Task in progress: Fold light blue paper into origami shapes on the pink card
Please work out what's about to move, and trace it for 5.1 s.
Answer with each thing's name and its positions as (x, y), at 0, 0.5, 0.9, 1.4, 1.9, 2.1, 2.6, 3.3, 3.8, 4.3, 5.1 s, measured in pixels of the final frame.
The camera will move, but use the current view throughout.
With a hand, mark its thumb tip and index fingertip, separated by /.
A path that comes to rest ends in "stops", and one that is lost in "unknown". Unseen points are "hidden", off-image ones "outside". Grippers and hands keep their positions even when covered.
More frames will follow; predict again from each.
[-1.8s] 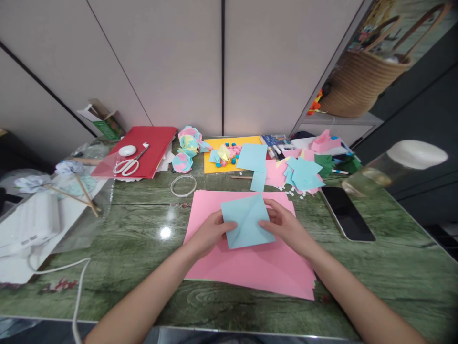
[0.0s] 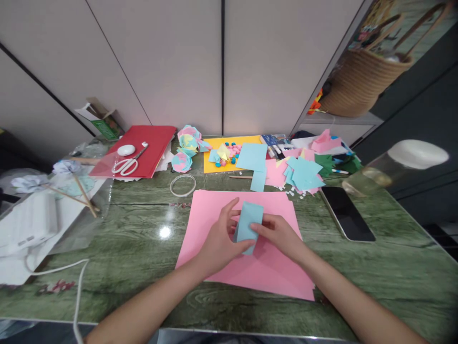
left hand: (252, 241)/(237, 200) (253, 250)/(258, 215) (255, 253)/(259, 216) (242, 232)/(246, 213) (241, 223)/(238, 213) (241, 224)/(238, 214) (238, 222)/(239, 215) (237, 220)/(237, 214) (237, 221)/(238, 216) (237, 219)/(236, 213) (236, 217)/(236, 214)
right hand: (253, 225)/(243, 221) (258, 219)/(258, 224) (259, 221)/(260, 226) (258, 219)/(260, 223) (262, 220)/(261, 216) (263, 220)/(262, 216) (262, 221)/(262, 218) (264, 219)/(262, 216) stops

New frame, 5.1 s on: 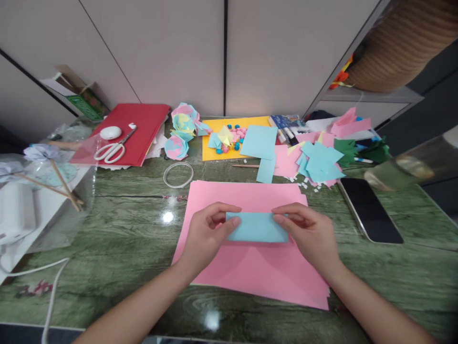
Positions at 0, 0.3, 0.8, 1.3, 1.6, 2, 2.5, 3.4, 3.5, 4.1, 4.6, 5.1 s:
left hand: (241, 219)/(240, 214) (238, 215)/(237, 210) (237, 214)/(235, 210) (237, 216)/(235, 211) (237, 213)/(236, 207) (238, 214)/(237, 209) (237, 214)/(237, 207) (228, 223)/(239, 217) (228, 223)/(238, 218) (231, 223)/(246, 215) (240, 227)/(245, 215) (244, 236)/(253, 225)
right hand: (274, 216)/(273, 214) (274, 215)/(272, 208) (274, 213)/(273, 209) (274, 214)/(274, 210) (273, 211)/(270, 205) (273, 211)/(270, 206) (272, 210)/(268, 204) (267, 211)/(268, 215) (268, 211)/(269, 216) (268, 212)/(267, 205) (265, 214)/(263, 210) (261, 215)/(260, 213)

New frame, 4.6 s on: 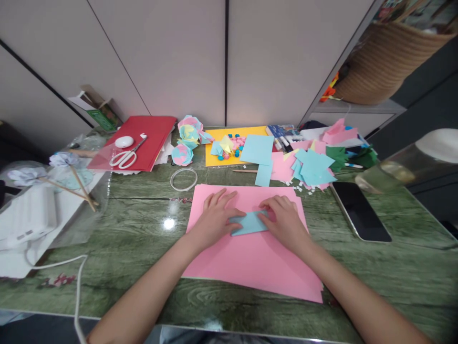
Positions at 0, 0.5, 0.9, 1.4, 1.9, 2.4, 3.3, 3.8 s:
left hand: (240, 226)/(244, 215) (243, 234)/(252, 224) (247, 251)/(248, 227) (248, 261)/(250, 231) (250, 264)/(251, 231) (252, 264)/(253, 234) (253, 262)/(253, 236) (237, 249)/(242, 237)
right hand: (263, 214)/(261, 210) (259, 215)/(258, 213) (259, 215)/(256, 211) (259, 216)/(256, 213) (261, 214)/(257, 213) (267, 238)/(254, 232) (272, 240)/(257, 230) (275, 241)/(260, 231)

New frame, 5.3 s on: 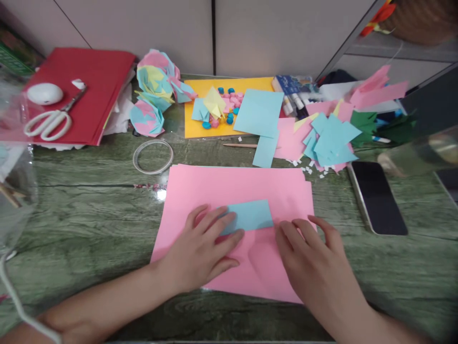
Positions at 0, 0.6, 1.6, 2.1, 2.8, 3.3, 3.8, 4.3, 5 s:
light blue origami paper: (245, 217) (247, 223) (244, 228) (242, 228) stops
left hand: (238, 263)/(243, 236) (221, 237)/(236, 220) (229, 249)/(230, 224) (235, 271)/(235, 237) (222, 243)/(224, 247) (229, 278)/(246, 259) (239, 280)/(247, 246) (239, 277)/(245, 247) (237, 272)/(241, 238)
right hand: (291, 245)/(278, 239) (266, 220)/(262, 220) (274, 230)/(254, 226) (262, 244)/(251, 236) (257, 226)/(267, 228) (252, 221)/(256, 219) (262, 219)/(255, 207) (262, 222)/(250, 217) (261, 224)/(251, 218)

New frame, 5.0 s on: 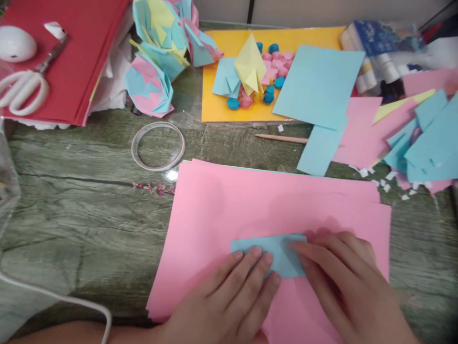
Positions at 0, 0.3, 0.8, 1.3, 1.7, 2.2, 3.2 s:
right hand: (307, 265)/(291, 251) (309, 262)/(292, 251) (308, 259)/(295, 251) (306, 258)/(295, 251) (305, 260)/(294, 250) (307, 259)/(294, 250) (301, 264)/(301, 258)

